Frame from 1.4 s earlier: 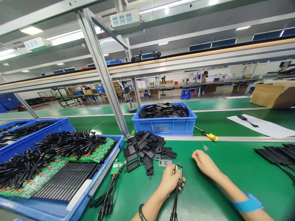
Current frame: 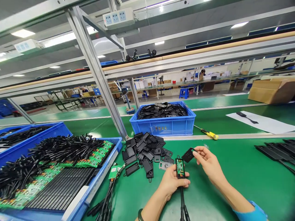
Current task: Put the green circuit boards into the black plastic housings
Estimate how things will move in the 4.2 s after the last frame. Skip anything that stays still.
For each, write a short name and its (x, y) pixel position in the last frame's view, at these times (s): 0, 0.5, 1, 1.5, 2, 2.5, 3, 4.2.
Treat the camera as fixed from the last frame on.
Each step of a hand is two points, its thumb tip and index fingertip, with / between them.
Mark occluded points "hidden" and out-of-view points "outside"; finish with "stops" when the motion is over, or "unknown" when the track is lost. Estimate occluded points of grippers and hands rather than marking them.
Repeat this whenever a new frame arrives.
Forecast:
black housing with circuit board and cables: (180, 169) (183, 171) (183, 172) (187, 160) (194, 157) (196, 158) stops
black plastic housing lid: (189, 155) (183, 170) (183, 170) (187, 160) (194, 156) (196, 157) stops
green circuit board with black cables: (114, 172) (114, 172) (114, 172) (114, 172) (111, 173) (177, 160) (176, 156) (175, 165)
black plastic housing shell: hidden hidden hidden hidden hidden hidden (164, 156) (173, 165)
left hand: (192, 183)/(183, 168) (194, 182)/(188, 168) (194, 179)/(189, 170) (183, 180)/(178, 157) (108, 185)/(108, 180) (148, 169)/(158, 161) (170, 160)/(166, 155) (174, 160)/(173, 157)
right hand: (193, 151)/(193, 149) (184, 162)/(185, 161) (184, 159)/(185, 168) (189, 166)/(186, 156) (186, 168)/(181, 162) (182, 166)/(176, 167) (188, 166)/(180, 160) (184, 172)/(177, 167)

